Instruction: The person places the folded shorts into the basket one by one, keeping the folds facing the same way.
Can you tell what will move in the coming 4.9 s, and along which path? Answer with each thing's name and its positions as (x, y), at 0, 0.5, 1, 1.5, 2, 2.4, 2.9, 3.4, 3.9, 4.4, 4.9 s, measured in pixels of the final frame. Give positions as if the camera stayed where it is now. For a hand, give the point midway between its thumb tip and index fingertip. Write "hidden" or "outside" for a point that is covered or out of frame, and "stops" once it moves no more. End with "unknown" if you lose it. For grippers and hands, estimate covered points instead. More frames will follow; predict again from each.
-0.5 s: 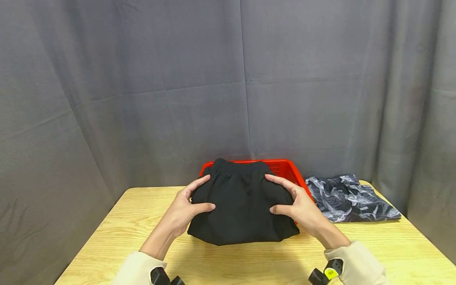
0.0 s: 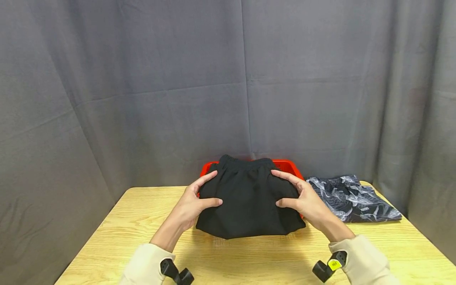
folded black shorts: (249, 198) (252, 193) (252, 186) (254, 182) (254, 179) (254, 179) (252, 184) (252, 186) stops
left hand: (221, 184) (225, 180) (227, 174) (229, 171) (229, 169) (230, 169) (230, 175) (230, 178) (230, 179) stops
right hand: (271, 185) (274, 180) (274, 174) (273, 171) (273, 169) (273, 169) (272, 174) (272, 178) stops

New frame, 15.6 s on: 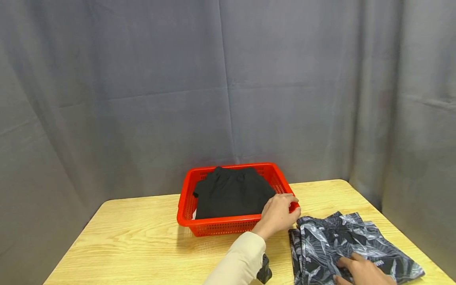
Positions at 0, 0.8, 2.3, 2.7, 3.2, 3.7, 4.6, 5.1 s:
left hand: (296, 200) (294, 203) (293, 234) (294, 237) (297, 239) (303, 237) (304, 234) (306, 233)

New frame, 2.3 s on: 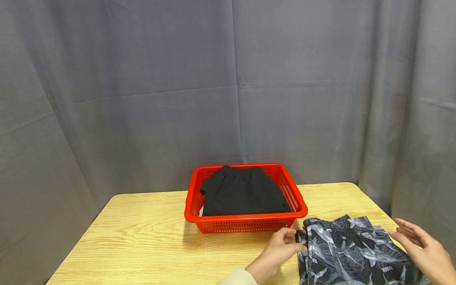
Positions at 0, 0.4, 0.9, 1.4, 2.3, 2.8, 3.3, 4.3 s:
folded leaf-print shorts: (353, 253) (353, 253) (351, 252) (351, 254) (351, 256) (352, 258) (355, 256) (366, 248)
left hand: (299, 235) (300, 238) (303, 240) (309, 239) (311, 235) (313, 235) (317, 236) (325, 228)
right hand: (387, 218) (388, 228) (382, 235) (377, 235) (372, 240) (369, 244) (372, 243) (390, 232)

